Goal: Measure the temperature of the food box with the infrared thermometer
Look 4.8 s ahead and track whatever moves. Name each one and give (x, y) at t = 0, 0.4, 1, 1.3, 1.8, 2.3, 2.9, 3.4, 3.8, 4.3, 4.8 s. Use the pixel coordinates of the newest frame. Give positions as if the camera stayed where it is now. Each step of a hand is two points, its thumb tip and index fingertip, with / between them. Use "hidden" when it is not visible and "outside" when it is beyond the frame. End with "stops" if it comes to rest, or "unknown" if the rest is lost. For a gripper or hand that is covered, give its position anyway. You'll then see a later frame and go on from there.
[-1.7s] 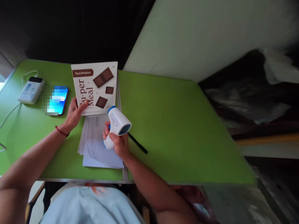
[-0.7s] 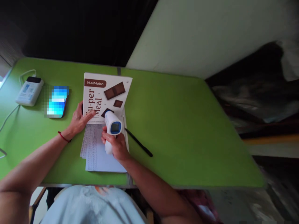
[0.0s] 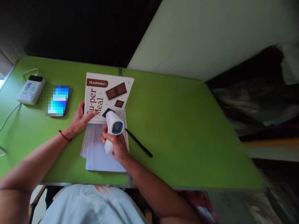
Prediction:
white Super Meal food box: (108, 98) (108, 98) (106, 99) (107, 98) (106, 98) (99, 96) (98, 96) (101, 99) (107, 99) stops

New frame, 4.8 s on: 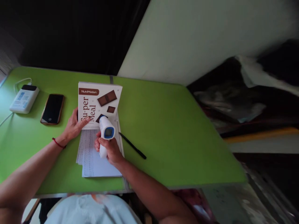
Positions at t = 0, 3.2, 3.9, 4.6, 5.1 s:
white Super Meal food box: (99, 105) (97, 106) (93, 106) (90, 104) (95, 106)
white and blue infrared thermometer: (106, 133) (127, 143) (103, 133) (101, 133) (105, 134)
right hand: (97, 139)/(97, 137) (102, 154)/(108, 145) (92, 141)/(93, 138) (91, 139)/(92, 136) (95, 140)/(95, 135)

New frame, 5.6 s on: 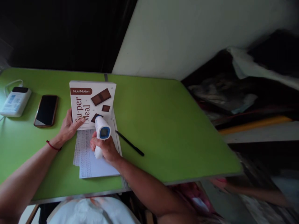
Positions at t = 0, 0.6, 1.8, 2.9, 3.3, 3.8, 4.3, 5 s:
white Super Meal food box: (92, 105) (93, 104) (92, 104) (91, 105) (91, 105) (91, 105) (91, 104) (89, 90)
white and blue infrared thermometer: (102, 134) (102, 133) (103, 132) (103, 133) (102, 133) (103, 132) (104, 130) (128, 116)
left hand: (84, 118)/(78, 111) (85, 118)/(78, 110) (86, 118)/(79, 109) (86, 119)/(78, 110) (85, 119)/(78, 110) (86, 119)/(79, 110) (86, 118)/(79, 111) (83, 105)/(79, 98)
right hand: (91, 140)/(93, 140) (92, 139)/(93, 138) (93, 139)/(93, 135) (93, 139)/(93, 136) (93, 139)/(93, 135) (94, 139)/(93, 136) (95, 137)/(95, 134) (129, 123)/(131, 118)

